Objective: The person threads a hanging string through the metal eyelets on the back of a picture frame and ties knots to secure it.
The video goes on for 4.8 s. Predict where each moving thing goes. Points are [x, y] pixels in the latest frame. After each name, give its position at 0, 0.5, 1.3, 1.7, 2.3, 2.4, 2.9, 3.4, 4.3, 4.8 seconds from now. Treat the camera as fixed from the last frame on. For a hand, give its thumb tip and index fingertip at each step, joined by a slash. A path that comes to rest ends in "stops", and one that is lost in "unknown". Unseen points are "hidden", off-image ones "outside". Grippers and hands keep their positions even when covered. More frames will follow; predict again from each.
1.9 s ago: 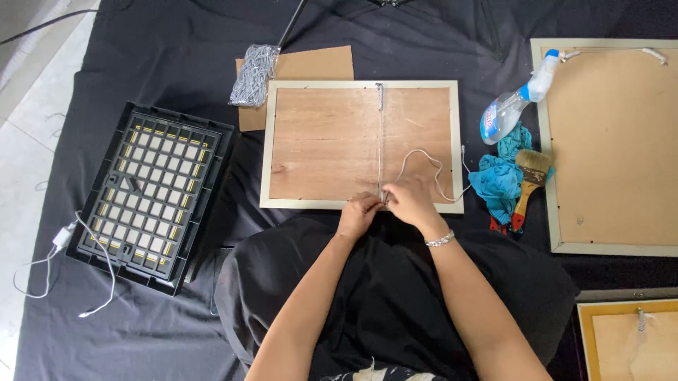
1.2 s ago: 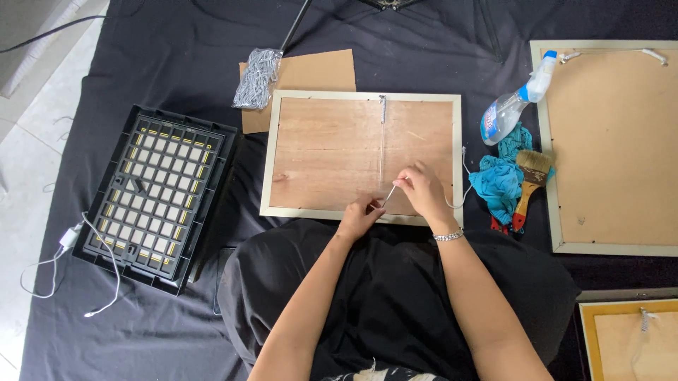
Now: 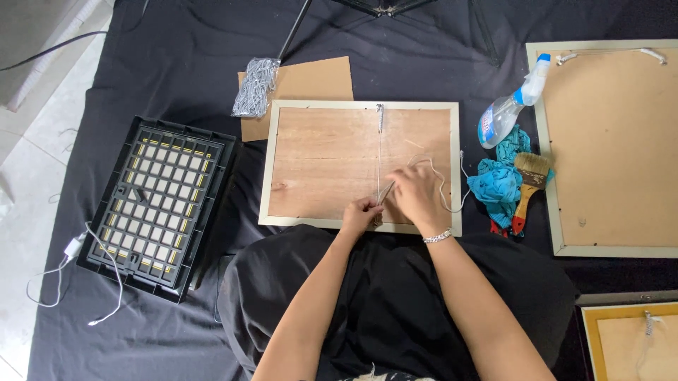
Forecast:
left hand: [387, 211]/[381, 210] [383, 197]/[381, 195] [381, 195]/[381, 192] [379, 189]/[378, 187] [378, 193]/[376, 189] stops
right hand: [395, 186]/[388, 179] [387, 195]/[391, 193] [382, 183]/[386, 181] [383, 185]/[385, 184] [381, 195]/[383, 194] [379, 196]/[380, 193] [376, 200]/[377, 197] [373, 201]/[374, 200] stops

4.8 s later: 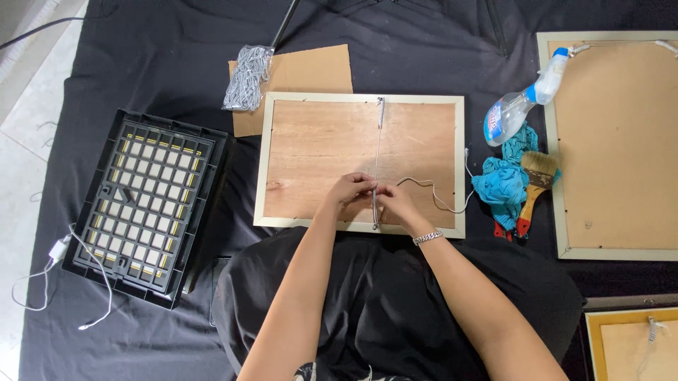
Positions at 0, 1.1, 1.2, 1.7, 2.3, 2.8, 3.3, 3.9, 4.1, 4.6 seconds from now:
white hanging string: [376, 187] [383, 186] [391, 183] [428, 169] [377, 186] [376, 184] [376, 185] [391, 188] [390, 190] [377, 190]
right hand: [373, 199]/[371, 193] [392, 182]/[395, 185] [404, 170]/[405, 173] [502, 135]/[496, 147] [376, 192]/[376, 189] [375, 184]/[378, 185] [377, 187]/[379, 184] [377, 196]/[374, 196] stops

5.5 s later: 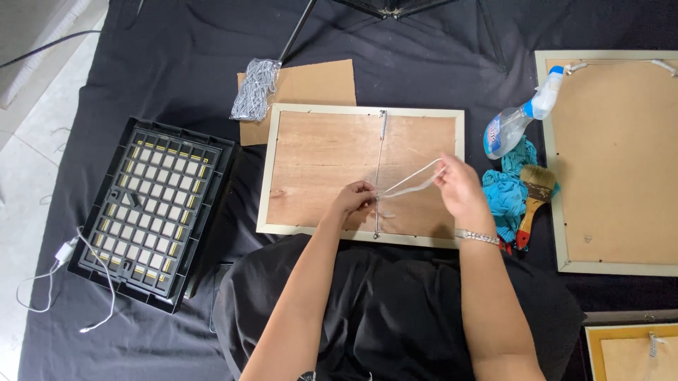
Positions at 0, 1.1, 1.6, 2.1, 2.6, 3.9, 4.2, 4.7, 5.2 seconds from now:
white hanging string: [403, 182] [377, 193] [376, 193] [385, 195] [390, 196] [408, 185] [372, 198] stops
right hand: [442, 150]/[446, 161] [372, 200]/[377, 200] [374, 200]/[378, 201] [372, 201]/[375, 202] [367, 211]/[374, 214] [486, 143]/[481, 155] [383, 189]/[385, 186] [371, 208]/[373, 206] [374, 199]/[375, 198]

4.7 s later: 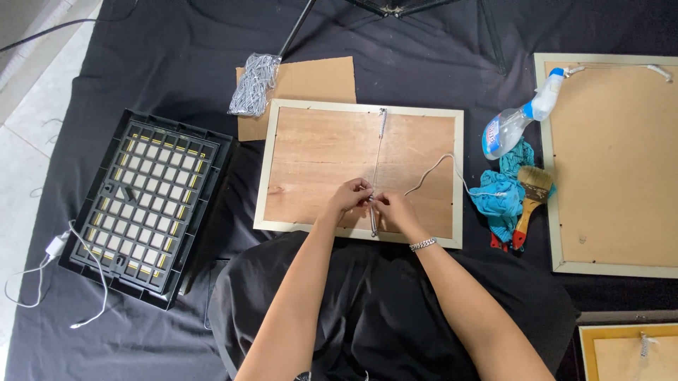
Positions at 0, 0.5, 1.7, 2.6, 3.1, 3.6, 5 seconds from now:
white hanging string: [374, 196] [375, 193] [376, 191] [390, 194] [393, 195] stops

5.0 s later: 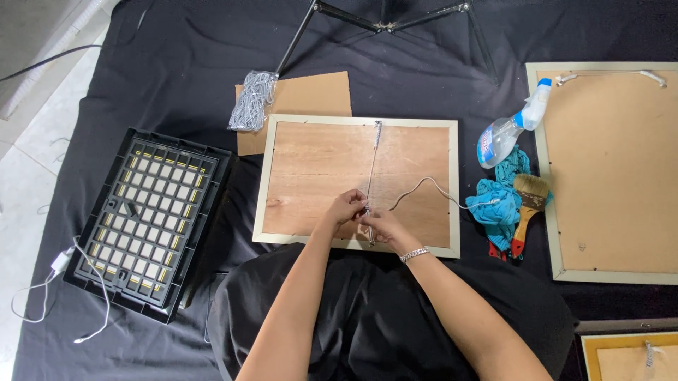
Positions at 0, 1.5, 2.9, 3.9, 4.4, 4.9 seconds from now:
white hanging string: [390, 208] [373, 198] [366, 205] stops
right hand: [360, 220]/[364, 221] [384, 190]/[383, 195] [365, 217]/[369, 216] [368, 209]/[374, 206] [365, 210]/[370, 209] [361, 215]/[363, 213]

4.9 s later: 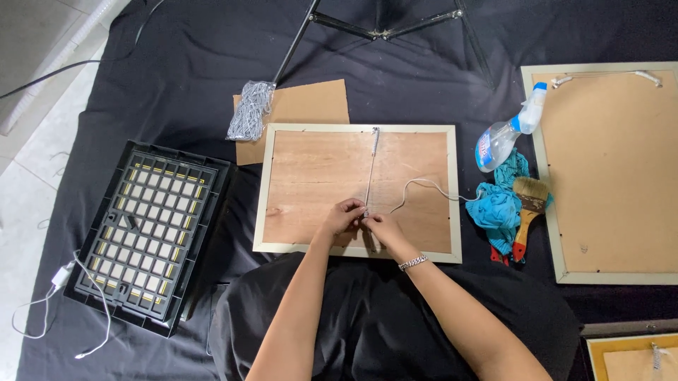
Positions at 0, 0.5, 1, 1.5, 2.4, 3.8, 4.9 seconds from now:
white hanging string: [368, 213] [383, 212] [384, 212] [367, 211] [402, 199] [365, 211] [365, 209]
right hand: [361, 221]/[363, 219] [356, 226]/[361, 225] [364, 226]/[366, 224] [364, 223]/[370, 229] [458, 152]/[455, 166] [362, 222]/[369, 223] [366, 216]/[369, 217]

